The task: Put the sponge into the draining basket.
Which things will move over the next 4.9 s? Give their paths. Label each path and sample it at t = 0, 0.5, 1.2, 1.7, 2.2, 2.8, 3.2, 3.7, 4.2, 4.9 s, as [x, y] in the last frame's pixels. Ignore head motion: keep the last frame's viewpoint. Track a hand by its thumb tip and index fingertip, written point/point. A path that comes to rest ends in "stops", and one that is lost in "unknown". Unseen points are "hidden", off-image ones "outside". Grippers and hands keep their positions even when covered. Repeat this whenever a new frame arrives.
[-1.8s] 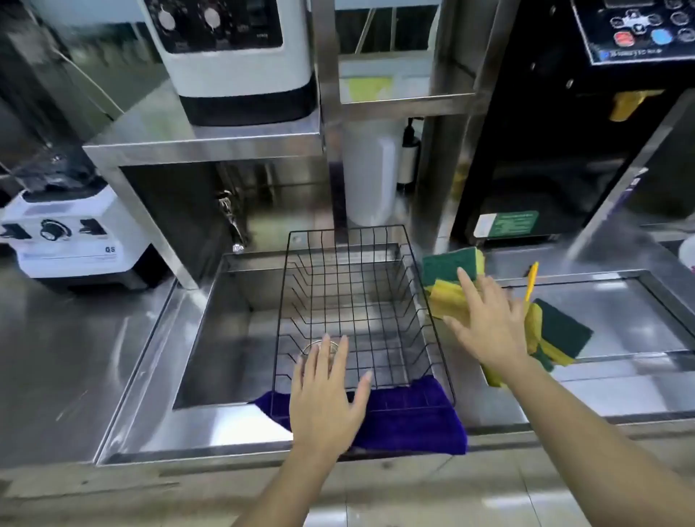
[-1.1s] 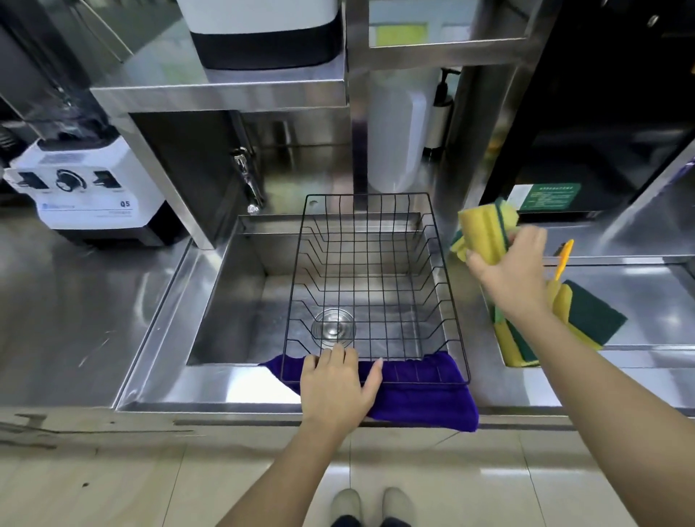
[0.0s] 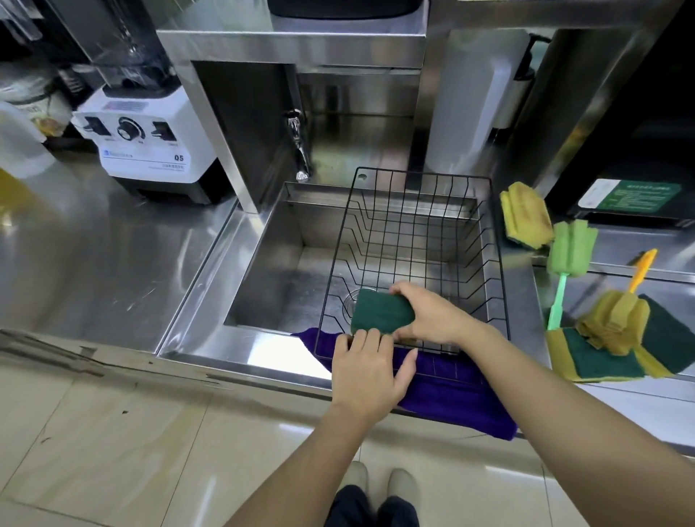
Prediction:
green and yellow sponge: [527, 215] [527, 215] [525, 206] [529, 204] [445, 174] [388, 279] stops
left hand: [407, 343]/[382, 350] [427, 348]/[397, 348] [450, 352]/[422, 350] [449, 351]/[421, 353] [450, 353]/[422, 352] [415, 343]/[388, 345] [414, 345]/[388, 349] [465, 373]/[430, 364] [515, 387]/[476, 374] [515, 385]/[474, 372]
right hand: [390, 337]/[386, 296] [395, 322]/[388, 297] [503, 251]/[546, 207] [535, 219]/[556, 213] [482, 201]/[469, 180] [430, 272]/[403, 272] [397, 275]/[397, 273] [410, 276]/[409, 257] [619, 268]/[638, 260] [631, 322]/[679, 353]

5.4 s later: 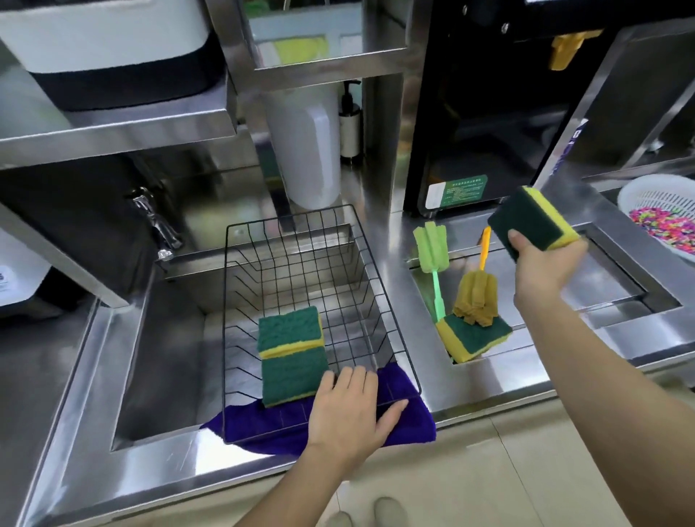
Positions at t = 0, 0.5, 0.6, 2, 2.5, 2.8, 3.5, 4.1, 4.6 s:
dark green and yellow sponge: [532, 224] [331, 251] [315, 260] [282, 294] stops
green and yellow sponge: [474, 336] [474, 336] [474, 336] [474, 336] [474, 336] [474, 336] [474, 336] [473, 326] [349, 249]
yellow sponge brush with orange handle: [479, 283] [479, 283] [479, 283] [479, 283] [479, 283] [512, 291] [522, 297] [500, 291] [500, 291]
left hand: [399, 393]/[363, 390] [361, 403]/[321, 398] [362, 404]/[322, 399] [394, 405]/[364, 399] [428, 388]/[393, 370] [426, 388]/[391, 369] [425, 389]/[392, 369] [428, 393]/[391, 375] [348, 386]/[314, 397]
right hand: [506, 233]/[546, 235] [330, 262]/[356, 240] [317, 269]/[346, 246] [313, 265]/[320, 267] [470, 259]/[493, 251] [481, 296]/[507, 282] [516, 303]/[514, 296] [460, 334]/[477, 316] [367, 252]/[376, 224]

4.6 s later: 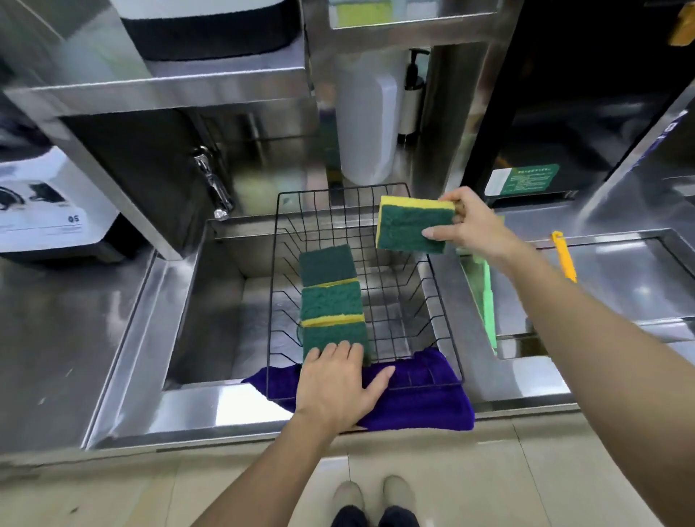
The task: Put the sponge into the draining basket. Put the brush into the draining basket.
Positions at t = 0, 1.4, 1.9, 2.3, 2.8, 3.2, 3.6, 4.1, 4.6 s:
green and yellow sponge: [415, 225] [319, 228] [322, 230] [321, 235] stops
green sponge brush: [485, 285] [485, 285] [485, 285] [485, 285] [485, 285] [485, 285] [512, 267] [441, 174] [366, 273]
left hand: [389, 364]/[352, 370] [370, 360]/[342, 365] [370, 359]/[342, 365] [369, 360]/[343, 365] [369, 360]/[344, 366] [416, 364]/[387, 365] [424, 362]/[394, 368] [395, 359]/[368, 368] [392, 359]/[366, 366]
right hand: [422, 233]/[436, 204] [333, 211]/[347, 212] [339, 220]/[350, 220] [331, 235]/[349, 236] [345, 237]/[357, 231] [457, 230]/[464, 229] [502, 309]/[505, 311] [409, 228]/[418, 235] [368, 314]/[379, 316]

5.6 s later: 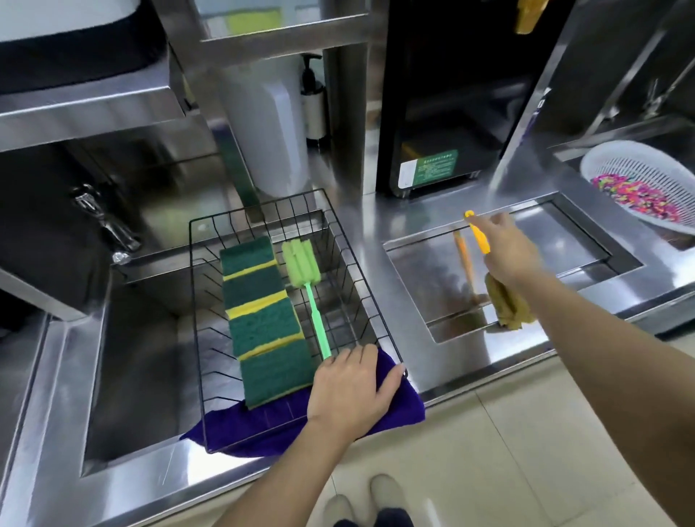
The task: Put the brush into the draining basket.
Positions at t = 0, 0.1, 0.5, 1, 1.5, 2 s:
yellow sponge brush with orange handle: [498, 278] [498, 278] [489, 280] [446, 249] [376, 177] [322, 264]
left hand: [399, 360]/[372, 366] [396, 357]/[371, 365] [394, 355]/[370, 363] [391, 353]/[370, 360] [390, 357]/[366, 367] [366, 367]/[345, 378]
right hand: [495, 248]/[470, 217] [502, 265]/[477, 234] [489, 271]/[472, 272] [456, 248]/[453, 245] [363, 182]/[374, 205] [325, 272]/[329, 284]

